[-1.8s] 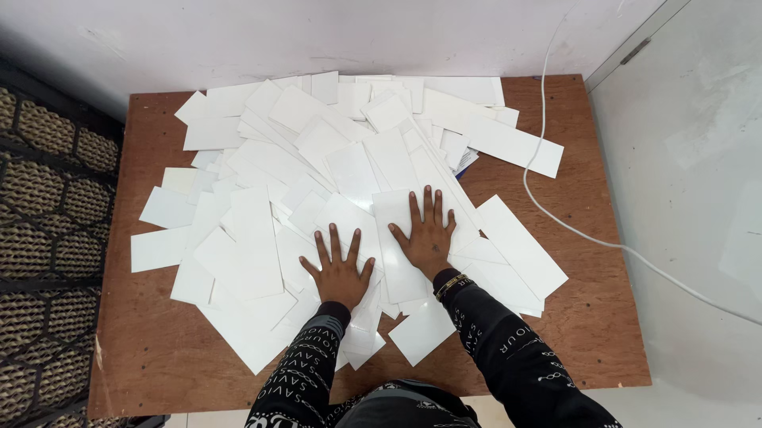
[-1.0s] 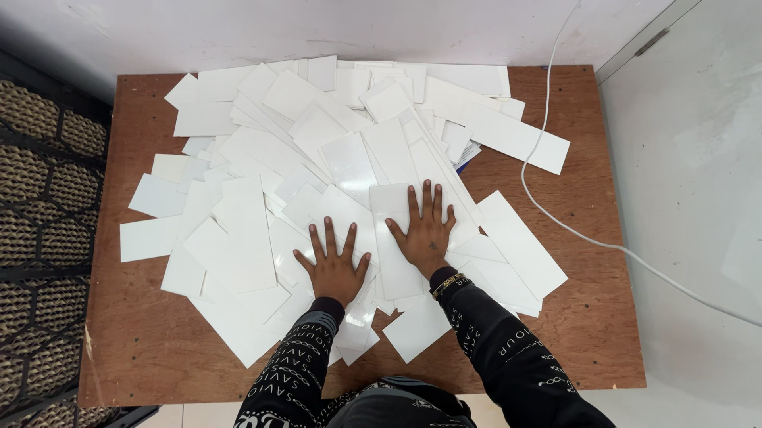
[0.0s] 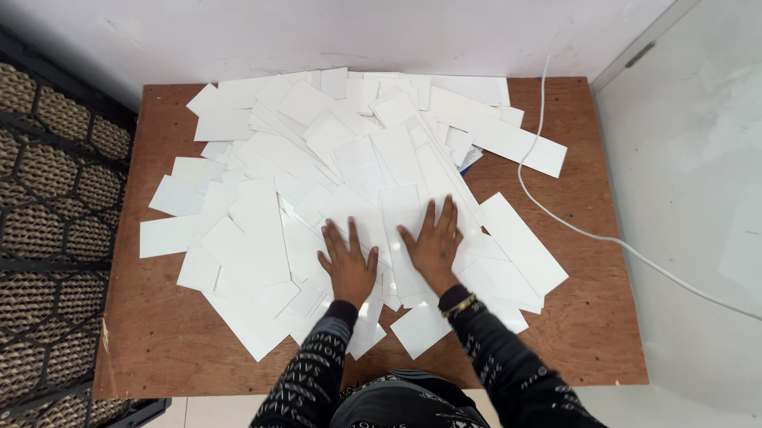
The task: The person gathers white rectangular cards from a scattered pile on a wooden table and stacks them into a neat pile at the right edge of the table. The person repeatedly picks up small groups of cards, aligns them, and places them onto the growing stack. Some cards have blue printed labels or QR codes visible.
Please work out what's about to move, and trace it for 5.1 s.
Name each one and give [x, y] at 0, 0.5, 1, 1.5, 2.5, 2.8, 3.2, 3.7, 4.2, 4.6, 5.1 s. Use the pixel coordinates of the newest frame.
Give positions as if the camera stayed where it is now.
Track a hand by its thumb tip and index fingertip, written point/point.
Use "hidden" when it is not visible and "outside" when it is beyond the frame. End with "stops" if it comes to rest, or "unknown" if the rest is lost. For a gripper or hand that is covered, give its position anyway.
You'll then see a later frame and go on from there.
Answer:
bunch of white cards: [408, 241] [405, 252] [391, 269] [461, 326] [438, 347] [423, 362] [393, 319] [391, 319] [392, 315] [394, 318] [440, 314]
left hand: [377, 247]/[350, 218] [363, 306]/[334, 269] [352, 316]/[342, 285] [411, 334]/[399, 307] [407, 347]/[419, 324] [415, 358]/[415, 328] [398, 339]/[388, 327] [398, 337]/[387, 319] [397, 335]/[390, 323] [398, 338]/[387, 324] [423, 330]/[420, 311]
right hand: [399, 229]/[434, 202] [398, 270]/[432, 231] [385, 277]/[418, 254] [443, 327]/[486, 327] [431, 348]/[436, 329] [420, 365]/[434, 327] [479, 287]/[514, 259] [503, 316]/[528, 282] [503, 347]/[507, 309] [486, 354]/[501, 317] [440, 342]/[457, 316]

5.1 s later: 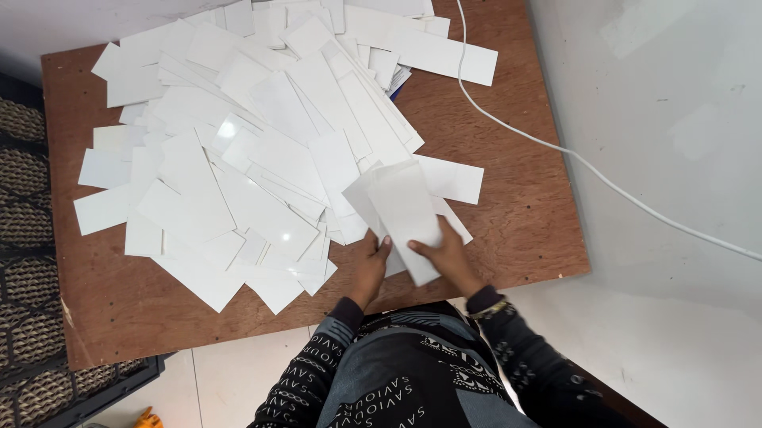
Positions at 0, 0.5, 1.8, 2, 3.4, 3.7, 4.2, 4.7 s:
bunch of white cards: [402, 219] [415, 236] [500, 110] [502, 58] [540, 12] [544, 7] [530, 9] [530, 9]
left hand: [389, 238]/[385, 223] [407, 249]/[398, 232] [499, 125]/[494, 129] [510, 67]/[502, 69] [534, 23]/[532, 23] [539, 17]/[539, 20] [506, 48]/[502, 14] [471, 176]/[459, 149]
right hand: [406, 243]/[421, 217] [400, 253]/[410, 227] [520, 105]/[519, 101] [535, 83]/[528, 85] [554, 41]/[563, 35] [547, 33]/[568, 28] [533, 53]/[561, 53] [461, 74]/[475, 32]

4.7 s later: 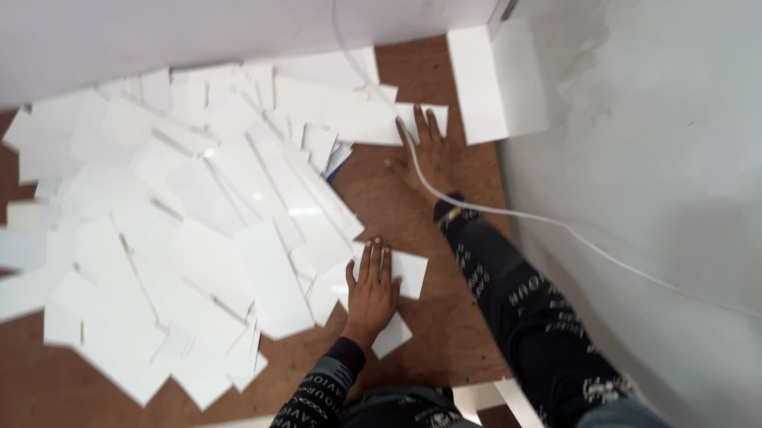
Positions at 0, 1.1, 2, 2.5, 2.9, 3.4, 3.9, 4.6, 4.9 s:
bunch of white cards: hidden [365, 319] [367, 309] [382, 315] [411, 316] [310, 296] [317, 305] [308, 304] [310, 311]
long white card: [389, 122] [328, 106] stops
left hand: [398, 278]/[386, 248] [387, 354]/[360, 316] [382, 359]/[350, 317] [341, 328]/[304, 301] [326, 329]/[280, 298] [314, 347]/[283, 326] [324, 350]/[294, 326] [333, 350]/[306, 328] [333, 343]/[321, 333]
right hand: [390, 163]/[403, 120] [402, 276]/[408, 219] [361, 313]/[396, 290] [379, 322]/[404, 303] [407, 325]/[435, 312] [311, 311]/[337, 277] [317, 319]/[350, 290] [314, 330]/[337, 292] [318, 324]/[335, 304]

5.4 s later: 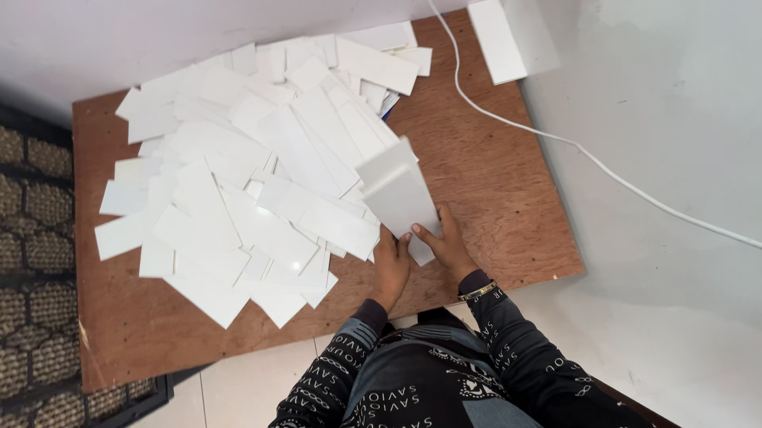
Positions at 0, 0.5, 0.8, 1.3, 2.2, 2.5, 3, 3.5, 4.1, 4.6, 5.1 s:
bunch of white cards: [402, 200] [457, 209] [469, 216] [459, 215] [473, 119] [495, 69] [504, 47] [501, 39] [493, 35] stops
left hand: [406, 237]/[399, 224] [441, 232]/[442, 213] [461, 228]/[461, 194] [449, 226]/[454, 218] [471, 124]/[472, 120] [485, 66]/[482, 65] [502, 62]/[497, 57] [500, 51]/[500, 44] [447, 174]/[443, 148] [390, 240]/[390, 221] [367, 259]/[350, 236]
right hand: [413, 225]/[425, 214] [456, 222]/[467, 203] [467, 222]/[485, 203] [462, 220]/[470, 208] [506, 142]/[505, 144] [517, 86]/[515, 89] [516, 72]/[514, 76] [510, 63]/[511, 63] [450, 152]/[455, 137] [399, 197]/[402, 175] [368, 212]/[373, 188]

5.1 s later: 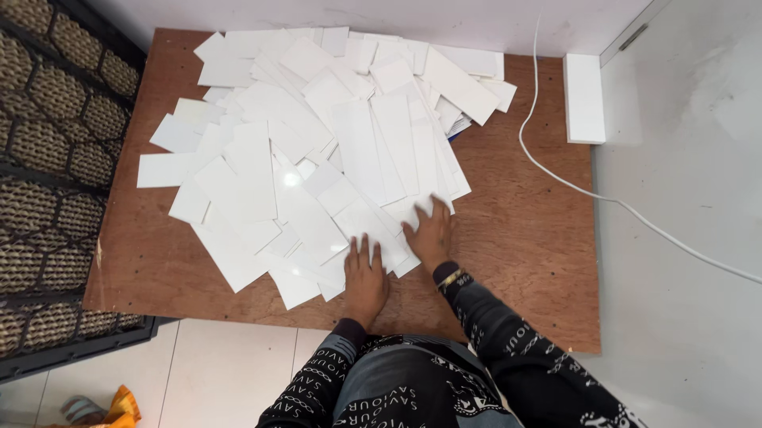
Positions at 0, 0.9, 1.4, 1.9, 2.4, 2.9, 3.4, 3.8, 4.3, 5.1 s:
bunch of white cards: [371, 231] [375, 236] [396, 238] [432, 227] [421, 245] [401, 252] [380, 250] [377, 254] [383, 224] [400, 273]
left hand: [384, 271]/[376, 243] [371, 271]/[368, 246] [377, 267]/[367, 240] [362, 242]/[319, 221] [384, 243]/[361, 225] [377, 237]/[356, 230] [374, 240]/[369, 235] [368, 247]/[361, 240] [388, 244]/[370, 225] [392, 286]/[385, 261]
right hand: [400, 227]/[414, 205] [395, 236]/[399, 218] [388, 223]/[402, 219] [427, 213]/[442, 204] [415, 229]/[426, 221] [392, 241]/[402, 229] [375, 249]/[387, 237] [380, 245]/[396, 237] [396, 246]/[401, 230] [395, 287]/[398, 276]

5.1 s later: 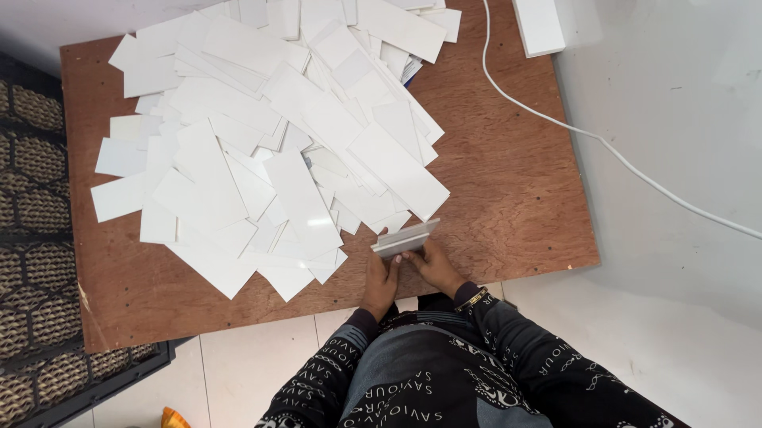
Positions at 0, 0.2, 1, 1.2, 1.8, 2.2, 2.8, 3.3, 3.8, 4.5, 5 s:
bunch of white cards: [404, 239] [404, 241] [410, 249] [413, 250] [460, 202] [471, 150] [547, 47] [574, 7] [556, 12] stops
left hand: [400, 254]/[385, 231] [400, 255]/[382, 228] [420, 259]/[397, 230] [421, 258]/[402, 225] [435, 232]/[429, 218] [471, 177]/[461, 162] [539, 64]/[535, 60] [559, 56]/[556, 31] [542, 77]/[542, 59] [401, 219]/[394, 193] [362, 242]/[339, 214]
right hand: [403, 254]/[402, 241] [403, 255]/[402, 245] [405, 262]/[412, 232] [404, 260]/[411, 238] [455, 189]/[475, 166] [489, 180]/[488, 178] [562, 89]/[557, 91] [586, 62]/[588, 62] [567, 85]/[570, 77] [419, 186]/[439, 160] [378, 224]/[387, 193]

